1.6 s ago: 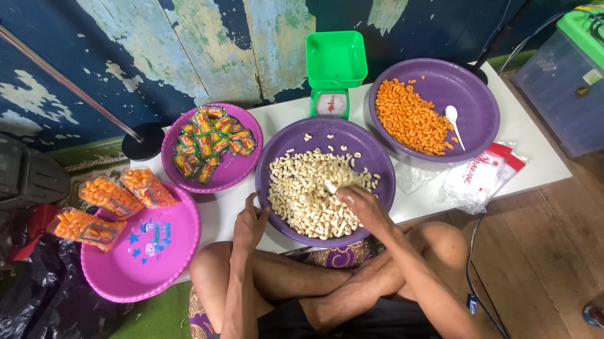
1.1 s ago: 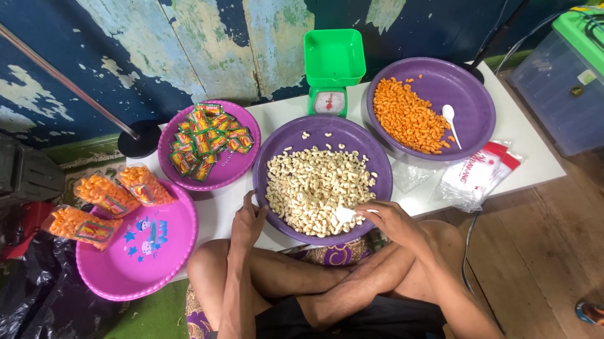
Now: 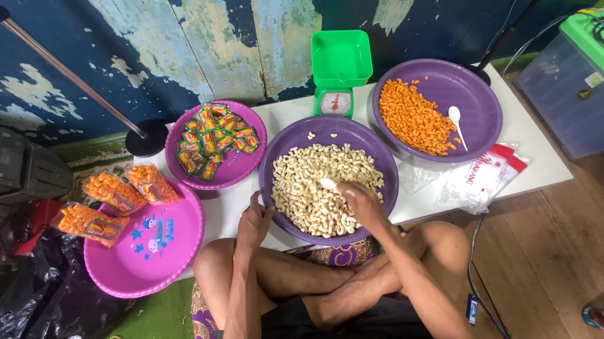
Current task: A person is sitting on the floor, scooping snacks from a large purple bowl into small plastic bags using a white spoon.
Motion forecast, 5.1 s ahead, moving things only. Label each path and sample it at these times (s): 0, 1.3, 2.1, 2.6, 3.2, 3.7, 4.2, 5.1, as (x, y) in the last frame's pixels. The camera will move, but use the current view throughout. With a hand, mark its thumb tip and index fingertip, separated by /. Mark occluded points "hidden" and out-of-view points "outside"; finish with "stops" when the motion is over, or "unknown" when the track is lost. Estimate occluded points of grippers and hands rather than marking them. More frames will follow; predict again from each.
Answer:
white plastic spoon: (334, 186) (370, 196) (346, 196) (391, 180) (363, 186) (365, 180) (374, 142) (331, 162)
right hand: (344, 192)/(334, 188) (371, 190)/(369, 201) (350, 189)/(346, 196) (401, 182)/(395, 180) (368, 196)/(362, 192) (367, 180)/(358, 176) (379, 143)/(374, 142) (339, 157)/(332, 159)

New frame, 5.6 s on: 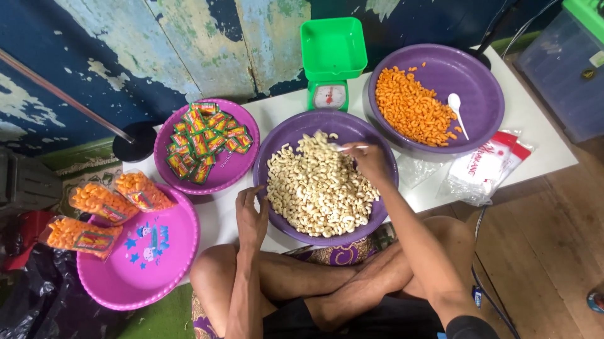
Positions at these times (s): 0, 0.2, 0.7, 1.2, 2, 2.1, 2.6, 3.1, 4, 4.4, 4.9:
white plastic spoon: (345, 148) (338, 161) (362, 177) (336, 210) (340, 205) stops
small clear plastic bag: (415, 171) (415, 171) (415, 171) (415, 171) (415, 171) (415, 171) (417, 167) (403, 175) (309, 207) (323, 226) (325, 232)
left hand: (263, 200)/(263, 187) (265, 200)/(264, 188) (267, 200)/(263, 188) (266, 202)/(262, 188) (272, 198)/(274, 186) (282, 190)/(287, 183) (375, 174)/(377, 172) (406, 178)/(390, 164) (301, 227)/(307, 226) (329, 239)/(329, 237) (308, 232)/(322, 232)
right hand: (355, 151)/(344, 150) (342, 160)/(335, 162) (377, 187)/(363, 182) (348, 218)/(339, 215) (399, 189)/(401, 185) (434, 177)/(433, 173) (420, 174)/(425, 174) (409, 184)/(409, 182) (336, 222)/(333, 214) (341, 218)/(336, 222) (339, 216)/(341, 220)

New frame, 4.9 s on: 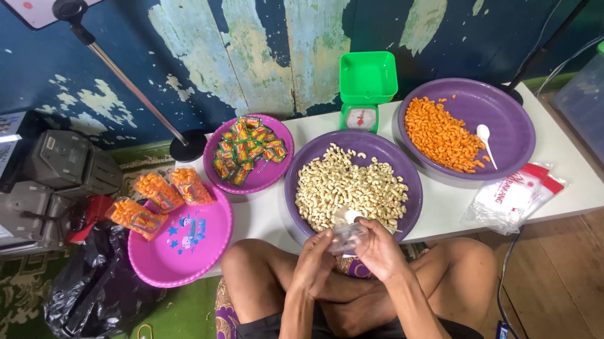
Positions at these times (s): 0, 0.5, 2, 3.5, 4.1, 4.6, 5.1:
small clear plastic bag: (346, 235) (353, 237) (346, 239) (355, 226) (351, 232) stops
left hand: (331, 232)/(344, 234) (341, 236)/(344, 237) (325, 224)/(334, 224) (346, 238)/(341, 239) (352, 245)/(335, 231) (347, 245)/(342, 244) (337, 249)/(339, 244)
right hand: (361, 222)/(363, 226) (370, 222)/(365, 225) (367, 228)/(360, 208) (366, 237)/(370, 232) (367, 233)/(366, 225) (364, 232)/(363, 214) (368, 235)/(364, 219)

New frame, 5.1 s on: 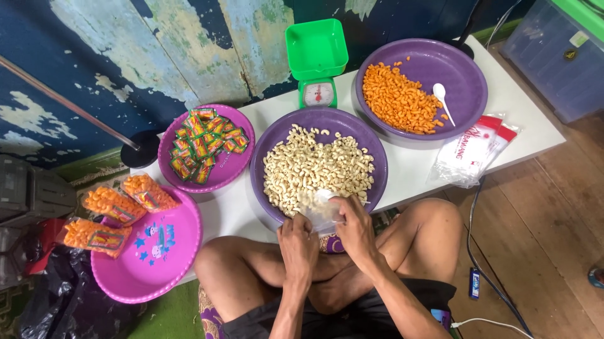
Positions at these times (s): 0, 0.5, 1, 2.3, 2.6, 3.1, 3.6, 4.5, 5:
white plastic spoon: (333, 198) (337, 199) (336, 204) (345, 188) (347, 191) stops
small clear plastic bag: (319, 211) (318, 215) (308, 208) (301, 207) (301, 207) (299, 204) (303, 208) stops
left hand: (309, 234)/(310, 230) (305, 219)/(304, 229) (297, 217)/(291, 221) (294, 217)/(299, 211) (292, 217)/(301, 210) stops
right hand: (339, 215)/(332, 200) (345, 201)/(345, 188) (346, 211)/(354, 204) (360, 187)/(352, 182) (368, 191)/(360, 186) (375, 191)/(366, 187) stops

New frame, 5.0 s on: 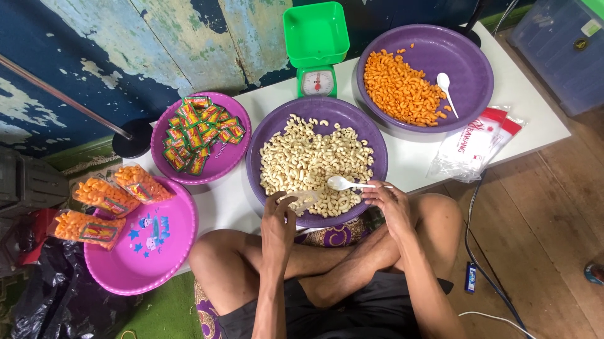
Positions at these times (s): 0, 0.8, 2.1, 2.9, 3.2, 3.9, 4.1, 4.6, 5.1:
white plastic spoon: (350, 185) (326, 205) (330, 208) (339, 199) (372, 191) (348, 184) stops
small clear plastic bag: (303, 202) (313, 207) (313, 207) (314, 193) (313, 202) (304, 203) stops
left hand: (287, 211)/(297, 201) (304, 215)/(306, 198) (299, 214)/(302, 196) (305, 207)/(302, 199) (295, 205)/(299, 199) (287, 206)/(294, 199) (293, 212)/(294, 199) (292, 217)/(289, 197) (292, 218)/(290, 201)
right hand: (379, 184)/(370, 182) (332, 207)/(323, 204) (343, 211)/(332, 208) (370, 193)/(355, 196) (404, 184)/(391, 188) (366, 182)/(357, 181) (369, 184)/(360, 182) (373, 187)/(364, 182) (372, 189)/(364, 184)

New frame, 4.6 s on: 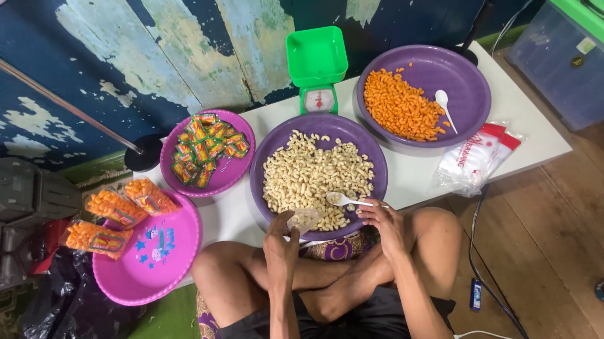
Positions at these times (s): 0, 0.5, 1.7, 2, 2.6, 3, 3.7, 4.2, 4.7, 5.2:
white plastic spoon: (350, 202) (349, 200) (326, 219) (324, 222) (374, 207) (345, 195) (347, 202) (353, 200) (348, 196) (348, 199)
right hand: (375, 205)/(366, 200) (374, 207)/(366, 202) (340, 228)/(334, 219) (334, 230)/(325, 226) (390, 203)/(381, 206) (361, 198)/(353, 192) (372, 205)/(363, 200) stops

